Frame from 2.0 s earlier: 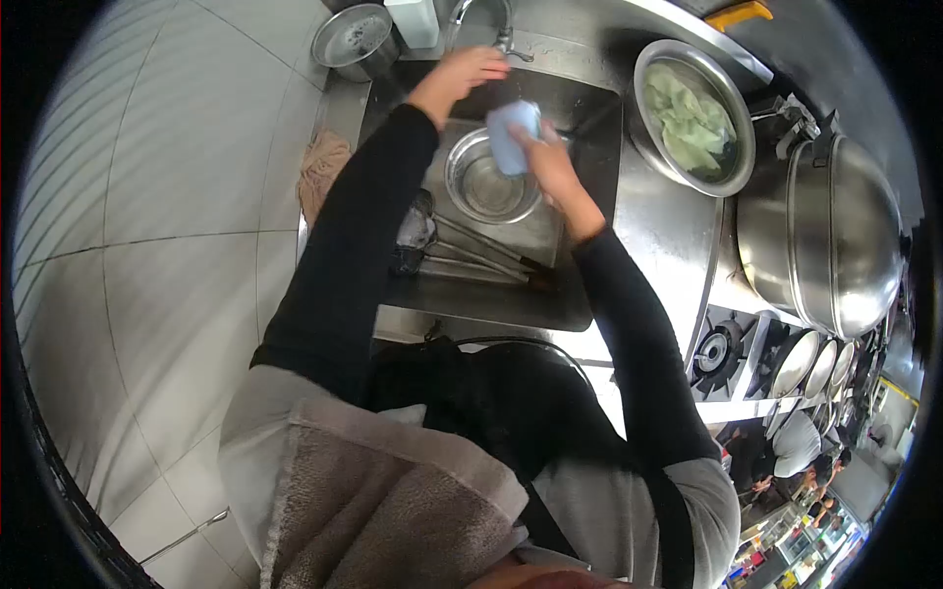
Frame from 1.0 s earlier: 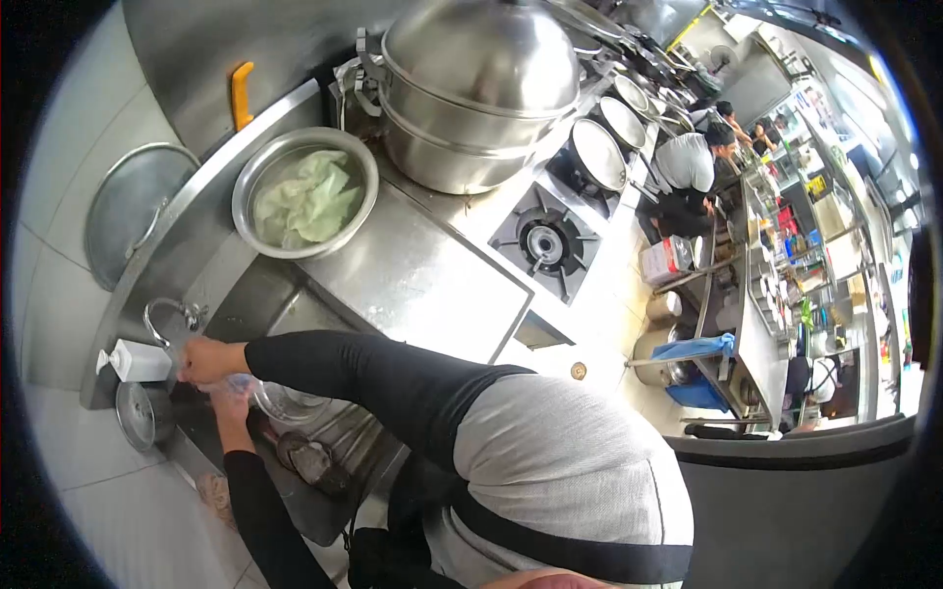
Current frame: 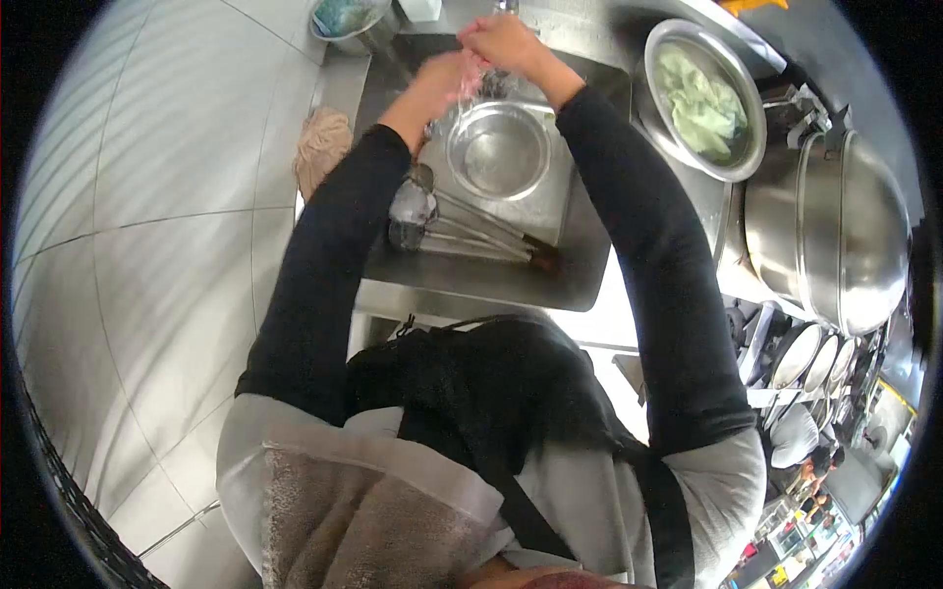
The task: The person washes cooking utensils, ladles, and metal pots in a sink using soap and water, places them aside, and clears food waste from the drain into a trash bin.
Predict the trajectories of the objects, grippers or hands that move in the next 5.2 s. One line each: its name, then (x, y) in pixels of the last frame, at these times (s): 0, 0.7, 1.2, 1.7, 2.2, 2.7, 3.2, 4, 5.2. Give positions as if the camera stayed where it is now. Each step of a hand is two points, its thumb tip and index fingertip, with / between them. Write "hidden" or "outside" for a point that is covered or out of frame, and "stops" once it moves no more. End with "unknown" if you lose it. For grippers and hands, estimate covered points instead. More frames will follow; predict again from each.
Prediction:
deep steel pot: (498, 150) (498, 150) (491, 147) (477, 111) (470, 121) (467, 124) (500, 124) (481, 106) (439, 163)
left hand: (467, 58)/(473, 58) (474, 170)/(477, 156) (493, 112)/(484, 111) (421, 100)/(423, 113) (398, 123)/(410, 124) (404, 140)/(412, 137) (475, 137)/(467, 122) (462, 160)/(475, 152) (413, 203)/(430, 192)
right hand: (464, 44)/(460, 38) (456, 55)/(450, 55) (471, 46)/(460, 55) (457, 63)/(458, 70) (490, 55)/(497, 55) (477, 49)/(474, 40) (460, 40)/(445, 53) (481, 75)/(489, 81) (666, 209)/(679, 192)

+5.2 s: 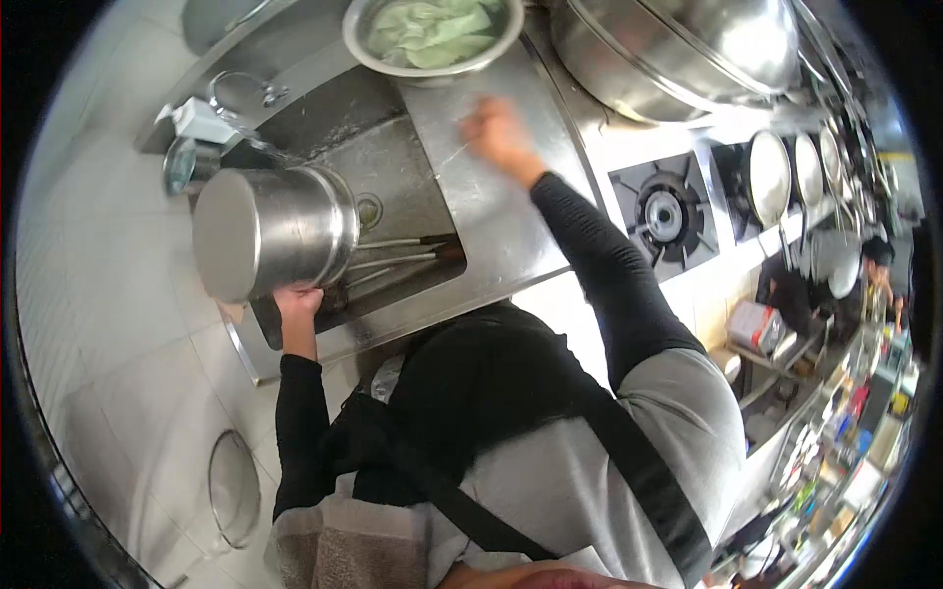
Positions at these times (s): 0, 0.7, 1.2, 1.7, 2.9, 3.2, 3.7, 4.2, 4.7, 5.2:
deep steel pot: (276, 233) (410, 155) (472, 154) (314, 174) (332, 202) (333, 166) (444, 170) (458, 170) (491, 149) (485, 158)
bunch of metal ladles and spatula: (390, 258) (390, 258) (390, 258) (390, 258) (390, 258) (390, 258) (390, 258) (390, 258) (382, 269) (378, 243)
left hand: (282, 271)/(293, 255) (330, 169)/(333, 174) (471, 259)/(465, 213) (291, 229)/(299, 220) (249, 132)/(229, 109) (226, 128)/(224, 141) (236, 141)/(229, 125) (296, 145)/(292, 137) (407, 256)/(410, 247) (392, 240)/(391, 231)
right hand: (462, 133)/(471, 109) (546, 129)/(514, 105) (570, 188)/(536, 174) (354, 144)/(364, 115) (385, 155)/(377, 166) (415, 146)/(392, 151) (503, 92)/(509, 112) (505, 219)/(520, 204) (516, 225)/(519, 211) (515, 213)/(521, 203)

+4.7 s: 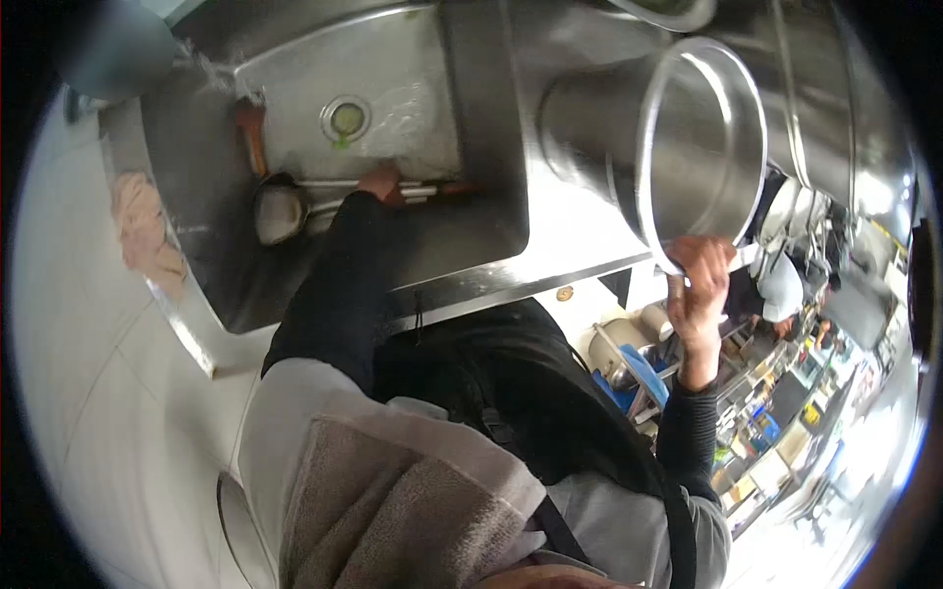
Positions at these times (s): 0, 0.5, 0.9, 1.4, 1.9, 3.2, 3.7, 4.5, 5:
deep steel pot: (660, 150) (660, 169) (704, 163) (727, 150) stops
bunch of metal ladles and spatula: (354, 194) (363, 173) (298, 142) (166, 76) (168, 91) (53, 266) (237, 269) (114, 182) (108, 185)
left hand: (397, 186)/(400, 174) (390, 169)/(388, 156) (328, 78)/(311, 69) (226, 1)/(224, 10) (228, 10)/(217, 17) (112, 148)/(89, 149) (295, 270)/(290, 271) (112, 145)/(99, 154) (73, 177)/(70, 187)

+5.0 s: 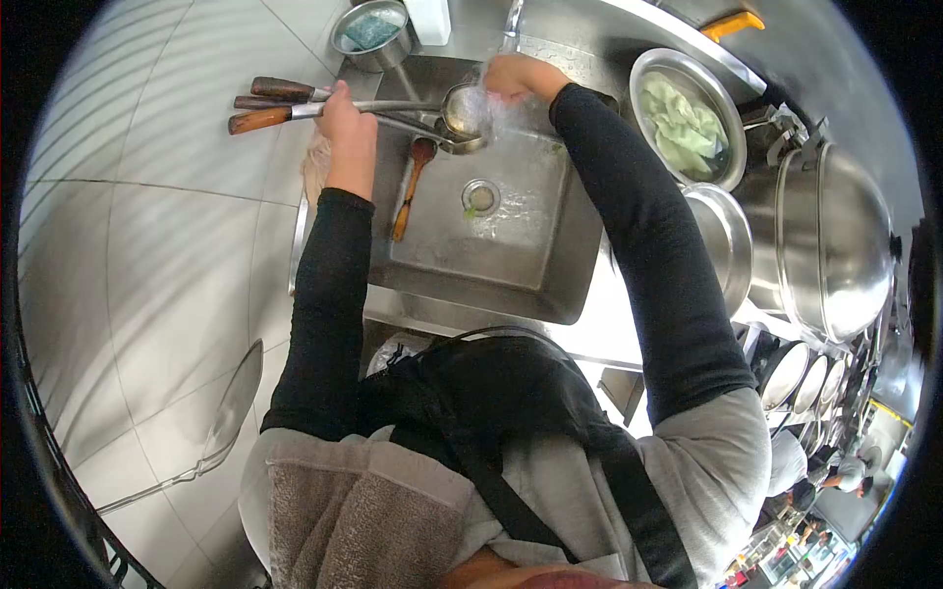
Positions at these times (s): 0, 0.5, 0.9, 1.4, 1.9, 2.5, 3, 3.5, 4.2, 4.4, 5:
deep steel pot: (713, 253) (713, 253) (713, 253) (713, 253) (691, 282) (712, 337) (680, 291) (668, 282) (672, 278) (675, 278) (683, 279)
bunch of metal ladles and spatula: (361, 112) (475, 191) (442, 141) (452, 131) (841, 334) (764, 270) (744, 297) stops
wooden spoon: (411, 188) (411, 188) (411, 188) (411, 188) (411, 188) (411, 188) (411, 188) (411, 188) (429, 167) (430, 120) (452, 82)
left hand: (346, 83)/(334, 85) (487, 218)/(497, 212) (474, 155)/(468, 146) (518, 127)/(501, 110) unknown
right hand: (492, 84)/(498, 89) (462, 64)/(446, 70) (524, 83)/(536, 80) (741, 276)/(755, 265) (734, 299)/(752, 285) (734, 338)/(776, 319) (736, 302)/(749, 292) (739, 300)/(751, 294) (740, 302)/(750, 297) (738, 298)/(745, 295) (735, 298)/(745, 290)

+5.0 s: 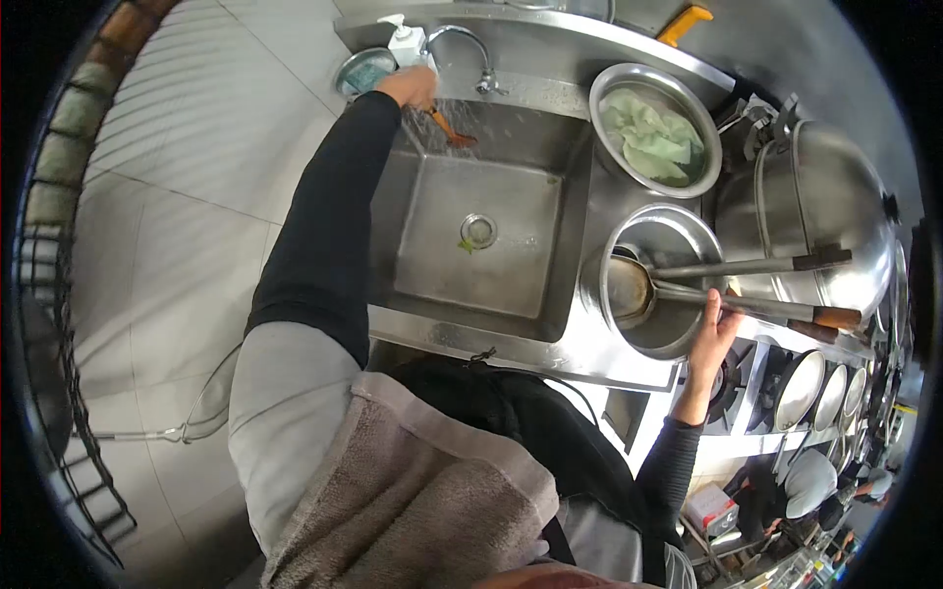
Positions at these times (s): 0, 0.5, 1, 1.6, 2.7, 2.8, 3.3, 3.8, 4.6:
deep steel pot: (656, 281) (656, 285) (648, 278) (652, 301) (653, 289) stops
wooden spoon: (439, 121) (386, 134) (563, 196) (691, 305) (686, 268) stops
pinkish-beige cloth: (332, 196) (332, 196) (332, 196) (332, 196) (346, 244) (341, 271) (400, 300) (329, 240) (329, 240)
curved chrome faucet spout: (460, 29) (460, 29) (460, 29) (460, 29) (460, 29) (460, 29) (460, 29) (460, 29) (532, 22)
left hand: (419, 101)/(418, 95) (330, 115)/(347, 103) (431, 129)/(435, 100) (752, 361)/(771, 307) (370, 265)/(369, 254) (367, 293)/(363, 286) (405, 307)/(408, 297) (371, 77)/(372, 68) (550, 24)/(557, 32)
right hand: (714, 294)/(728, 286) (720, 302)/(730, 296) (711, 305)/(729, 302) (741, 328)/(741, 305) (649, 394)/(643, 388) (660, 409)/(654, 400) (635, 397)/(637, 392) (614, 373)/(625, 376) (622, 366)/(627, 369)

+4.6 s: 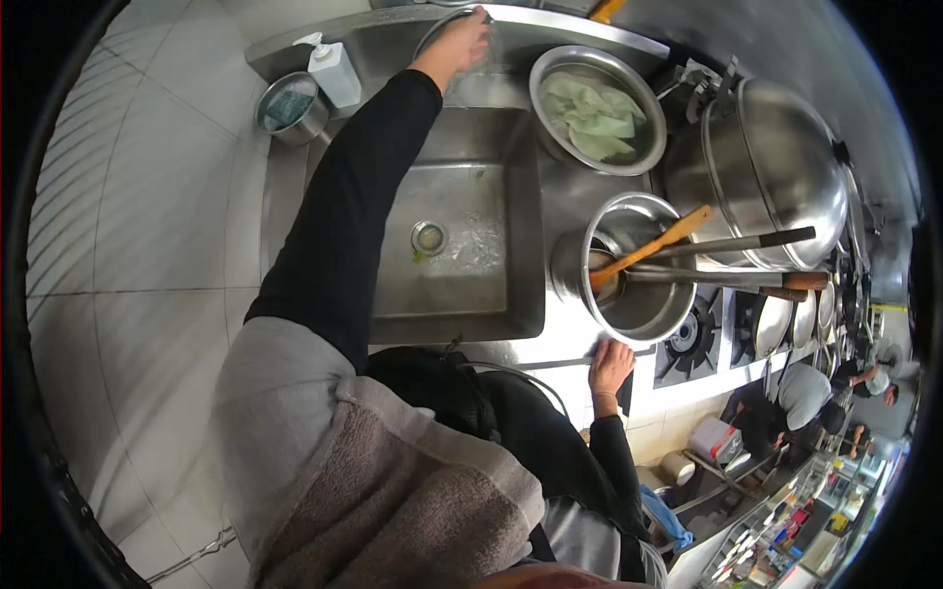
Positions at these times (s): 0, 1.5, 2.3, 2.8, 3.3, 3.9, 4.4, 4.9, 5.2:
curved chrome faucet spout: (454, 16) hidden hidden hidden hidden hidden hidden (290, 57) (290, 57)
green vegetable scrap: (418, 256) (418, 256) (418, 256) (422, 239) (427, 231) stops
left hand: (479, 18)/(486, 25) (384, 157)/(393, 161) (405, 272)/(399, 271) (426, 249)/(424, 240) (435, 266)/(434, 242) (500, 310)/(506, 308) (467, 213)/(462, 194) (471, 235)/(484, 214) (421, 232)/(419, 207)
right hand: (606, 342)/(611, 344) (602, 340)/(607, 340) (599, 341)/(606, 336) (607, 355)/(613, 348) (611, 363)/(614, 357) (612, 362)/(615, 354) (614, 392)/(619, 383) (615, 399)/(620, 388) (615, 391)/(619, 380)

